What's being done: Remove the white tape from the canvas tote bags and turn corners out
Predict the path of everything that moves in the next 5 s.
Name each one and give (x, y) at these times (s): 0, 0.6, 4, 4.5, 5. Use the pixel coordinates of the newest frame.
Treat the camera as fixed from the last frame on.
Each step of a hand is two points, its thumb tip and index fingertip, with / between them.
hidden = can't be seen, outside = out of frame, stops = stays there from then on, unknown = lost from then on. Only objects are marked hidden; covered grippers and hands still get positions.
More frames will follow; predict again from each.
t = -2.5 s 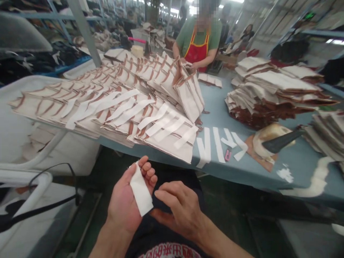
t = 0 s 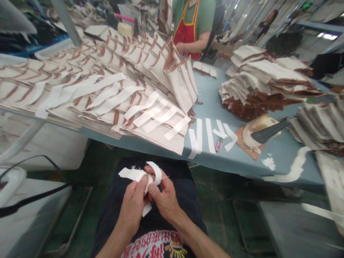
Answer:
bunch of white tape strips: (142, 179) (163, 179) hidden hidden hidden
left hand: (150, 175)/(149, 185) (166, 198)/(172, 206) unknown
right hand: (146, 184)/(146, 172) (170, 141)/(162, 156) outside/(2, 93) (29, 63)/(20, 52) (134, 132)/(128, 128)

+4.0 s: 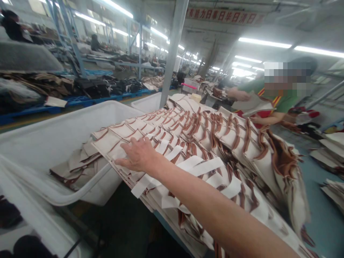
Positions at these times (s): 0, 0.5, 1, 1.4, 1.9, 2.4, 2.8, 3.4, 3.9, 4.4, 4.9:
right hand: (110, 161)/(123, 149) (194, 175)/(187, 158) unknown

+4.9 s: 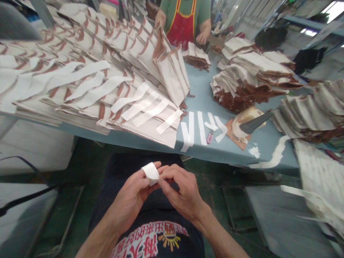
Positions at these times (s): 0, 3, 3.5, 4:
bunch of white tape strips: (151, 173) (164, 189) (170, 197) (169, 186)
left hand: (156, 176)/(160, 165) (181, 165)/(181, 167) unknown
right hand: (160, 179)/(159, 186) (183, 156)/(169, 160) (209, 134)/(193, 140) (264, 64)/(217, 97)

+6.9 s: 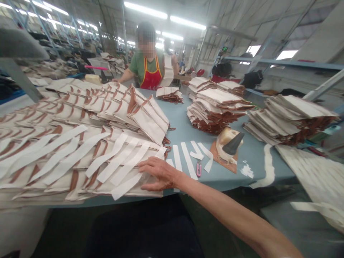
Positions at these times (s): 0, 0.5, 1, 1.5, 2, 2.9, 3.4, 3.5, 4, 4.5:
bunch of white tape strips: hidden hidden outside (152, 256) outside outside outside outside outside outside
long white tape strip: (131, 183) (138, 183) stops
right hand: (141, 190)/(139, 179) (137, 233)/(133, 210) (150, 254)/(148, 254) (150, 247)/(148, 252) (149, 237)/(151, 235) outside outside outside outside outside

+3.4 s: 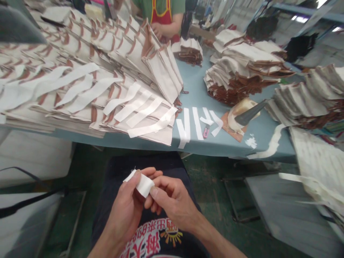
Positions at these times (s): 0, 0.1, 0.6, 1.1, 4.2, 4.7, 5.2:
left hand: (146, 172)/(152, 172) (145, 173)/(151, 172) (142, 170)/(150, 166) (139, 167)/(152, 167) unknown
right hand: (144, 189)/(147, 200) (144, 189)/(148, 199) (151, 187)/(149, 189) (150, 180)/(151, 190) (169, 97)/(171, 92) (160, 58)/(155, 52) (171, 44)/(171, 38)

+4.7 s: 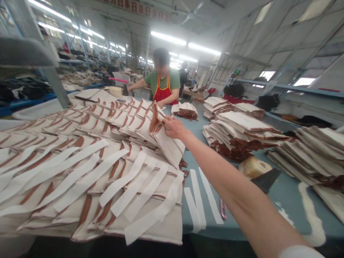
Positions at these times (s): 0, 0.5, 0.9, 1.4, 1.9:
right hand: (168, 128)/(163, 123) (179, 123)/(178, 116) outside outside outside

